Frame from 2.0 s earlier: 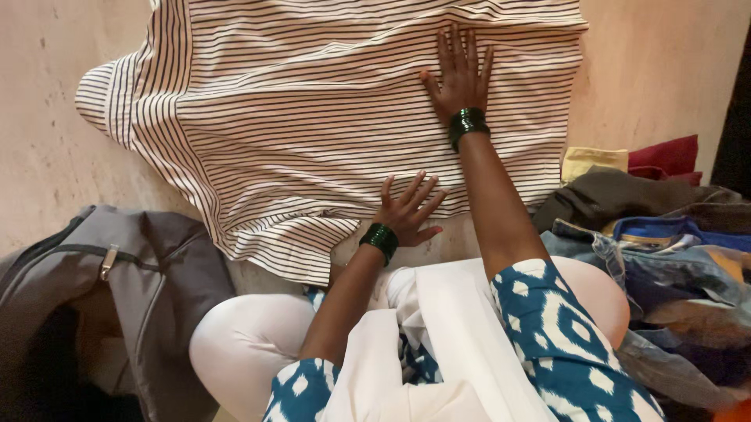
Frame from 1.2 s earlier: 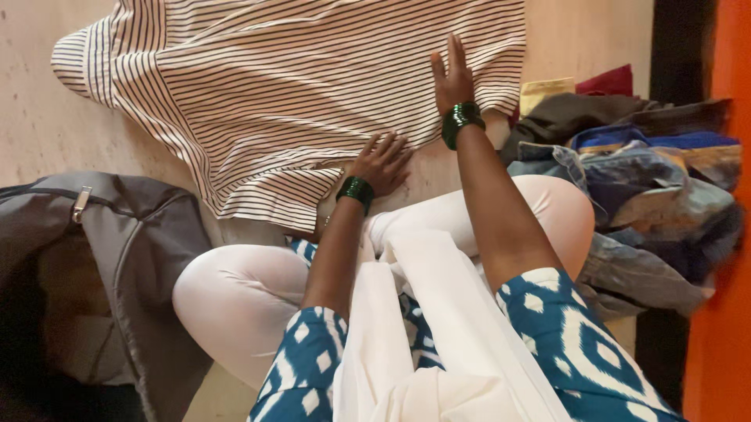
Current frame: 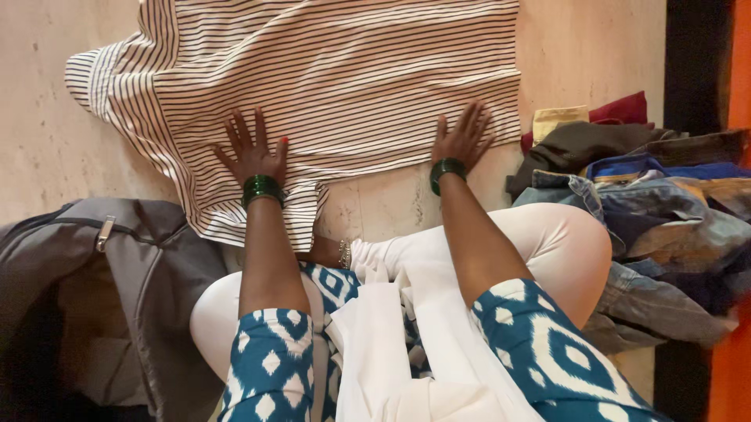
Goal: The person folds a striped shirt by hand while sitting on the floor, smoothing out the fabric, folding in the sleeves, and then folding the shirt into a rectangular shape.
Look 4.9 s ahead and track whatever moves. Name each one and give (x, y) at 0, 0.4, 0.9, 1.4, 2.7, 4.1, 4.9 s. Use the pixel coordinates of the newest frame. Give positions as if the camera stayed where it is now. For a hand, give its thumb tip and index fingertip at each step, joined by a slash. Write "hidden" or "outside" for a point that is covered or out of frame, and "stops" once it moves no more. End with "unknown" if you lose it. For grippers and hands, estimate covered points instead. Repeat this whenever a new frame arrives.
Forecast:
left hand: (285, 136)/(255, 108) (307, 137)/(273, 113) (361, 142)/(341, 108) (364, 157)/(348, 124) (366, 154)/(352, 119) (275, 149)/(271, 146) (188, 138)/(186, 134)
right hand: (436, 115)/(470, 96) (474, 122)/(509, 116) (394, 111)/(418, 84) (282, 38)/(293, 2) (363, 78)/(381, 46) (265, 120)/(286, 97) (278, 68)/(284, 27)

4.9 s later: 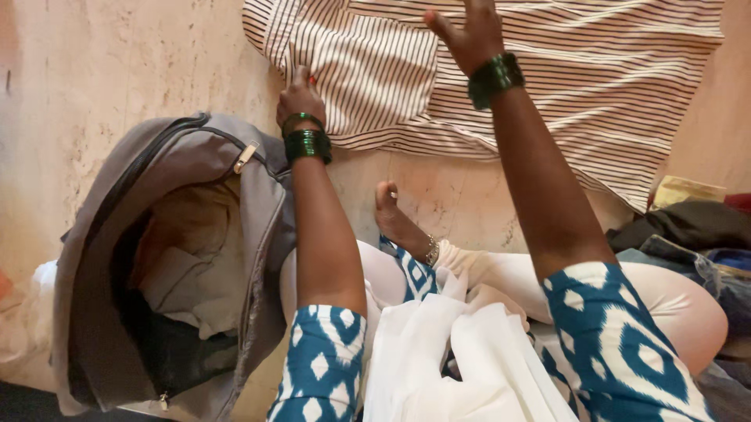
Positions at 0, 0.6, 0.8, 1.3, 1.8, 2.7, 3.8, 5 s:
white shirt with dark stripes: (487, 53) (472, 59) (478, 58) (475, 66) (473, 66) (481, 71) (480, 84) (502, 62)
left hand: (310, 82)/(308, 76) (307, 93)/(296, 98) (301, 90)/(292, 97) (302, 78)/(291, 92) (299, 85)/(288, 97) (323, 98)/(308, 96) (316, 79)/(323, 60) (400, 93)/(369, 52)
right hand: (438, 40)/outside (596, 177)/(601, 163) (614, 161)/(623, 154) (652, 112)/(659, 115) (641, 119)/(664, 126) (555, 101)/(571, 77) (373, 156)/(356, 135) (429, 110)/(456, 72)

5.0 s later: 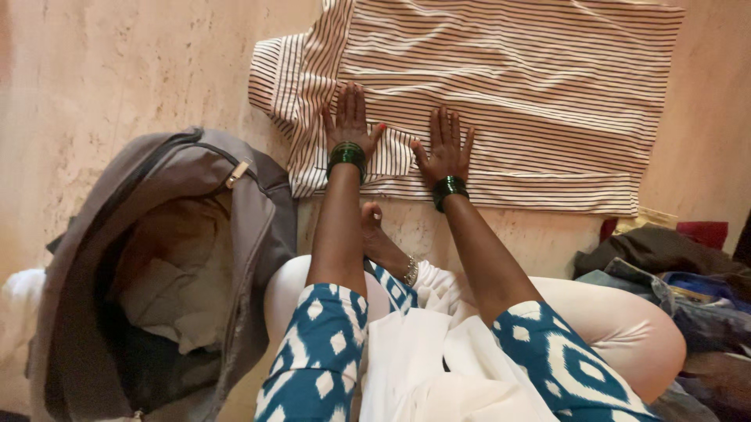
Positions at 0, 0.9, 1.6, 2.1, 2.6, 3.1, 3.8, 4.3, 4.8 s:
white shirt with dark stripes: (475, 103) (475, 103) (475, 103) (475, 103) (475, 103) (470, 103) (469, 119) (473, 131) (475, 115)
left hand: (386, 126)/(359, 89) (387, 139)/(355, 94) (401, 131)/(374, 92) (399, 137)/(379, 95) (397, 137)/(375, 96) (395, 134)/(375, 95) (396, 132)/(373, 103) (355, 93)/(343, 90) (347, 86)/(323, 89)
right hand: (412, 142)/(436, 110) (418, 153)/(439, 120) (388, 50)/(385, 17) (372, 35)/outside unknown

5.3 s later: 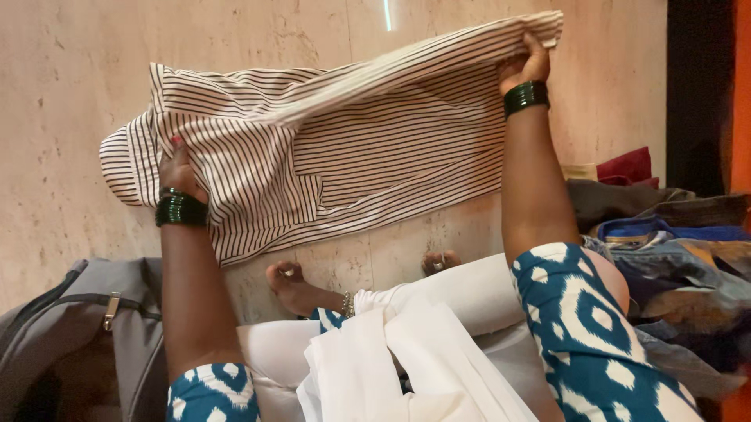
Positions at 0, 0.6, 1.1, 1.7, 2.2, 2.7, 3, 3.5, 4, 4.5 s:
left hand: (179, 137)/(185, 130) (209, 160)/(218, 158) (221, 179)/(185, 189) (399, 210)/(401, 171) (345, 127)/(328, 91) (325, 127)/(290, 95) (327, 124)/(290, 91) (321, 127)/(284, 94) (322, 123)/(283, 92) (326, 122)/(286, 90)
right hand: (519, 28)/(518, 27) (535, 59)/(540, 48) (528, 73)/(547, 52) (457, 52)/(480, 27) (384, 78)/(404, 47) (433, 80)/(459, 53) (481, 63)/(511, 42) (310, 125)/(317, 83) (442, 70)/(475, 46) (448, 70)/(481, 45)

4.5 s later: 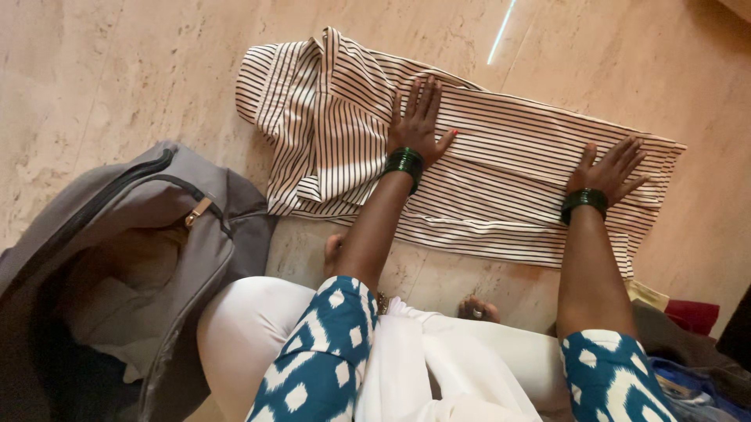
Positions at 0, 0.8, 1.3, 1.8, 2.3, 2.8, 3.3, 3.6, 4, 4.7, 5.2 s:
white shirt with dark stripes: (464, 166) (479, 183) (476, 182) (482, 167) (480, 164) (485, 161) (473, 166) (475, 168) (470, 164) (489, 155) (489, 155)
left hand: (454, 130)/(437, 82) (369, 107)/(342, 92) (357, 79)/(349, 79) (355, 85)/(352, 84) (363, 80)/(352, 74) (358, 81)/(352, 87) (357, 70)/(358, 82) (350, 87)/(346, 76) (346, 82)/(333, 90) (403, 105)/(396, 67) (380, 109)/(374, 80)
right hand: (591, 143)/(634, 137) (374, 216)/(377, 203) (391, 202)/(381, 194) (418, 206)/(404, 201) (386, 242)/(368, 210) (416, 180)/(414, 177) (437, 150)/(435, 146) (455, 87)/(460, 85) (450, 101)/(468, 69) (412, 110)/(432, 78) (408, 107)/(433, 79)

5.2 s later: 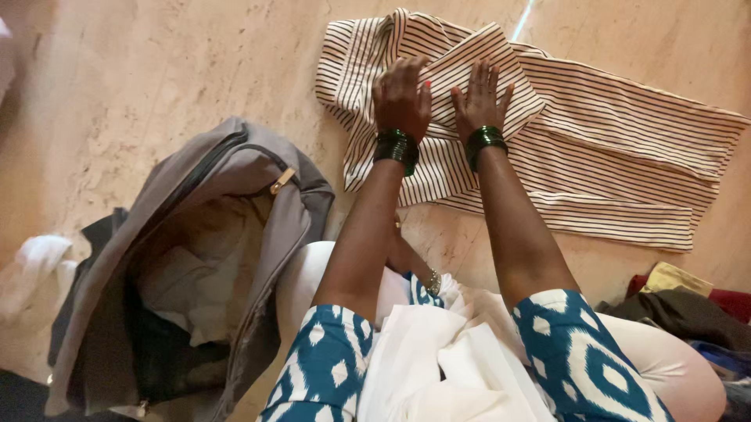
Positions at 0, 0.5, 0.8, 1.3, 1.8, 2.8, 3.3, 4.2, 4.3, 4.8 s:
white shirt with dark stripes: (530, 141) (536, 140) (550, 146) (552, 142) (556, 142) (555, 141) (555, 143) (555, 142) (555, 142) (561, 147)
left hand: (432, 90)/(431, 60) (348, 96)/(335, 74) (394, 96)/(400, 59) (409, 100)/(419, 85) (401, 80)/(416, 92) (382, 70)/(396, 67) (372, 58)/(387, 53) (379, 60)/(390, 59) (384, 66)/(396, 65) (370, 69)/(380, 67)
right hand: (453, 88)/(478, 62) (387, 117)/(396, 84) (424, 89)/(403, 52) (451, 65)/(449, 65) (423, 78)/(433, 56) (396, 129)/(399, 118) (402, 151)/(406, 147) (394, 88)/(403, 52) (409, 78)/(410, 64) (405, 113)/(413, 108)

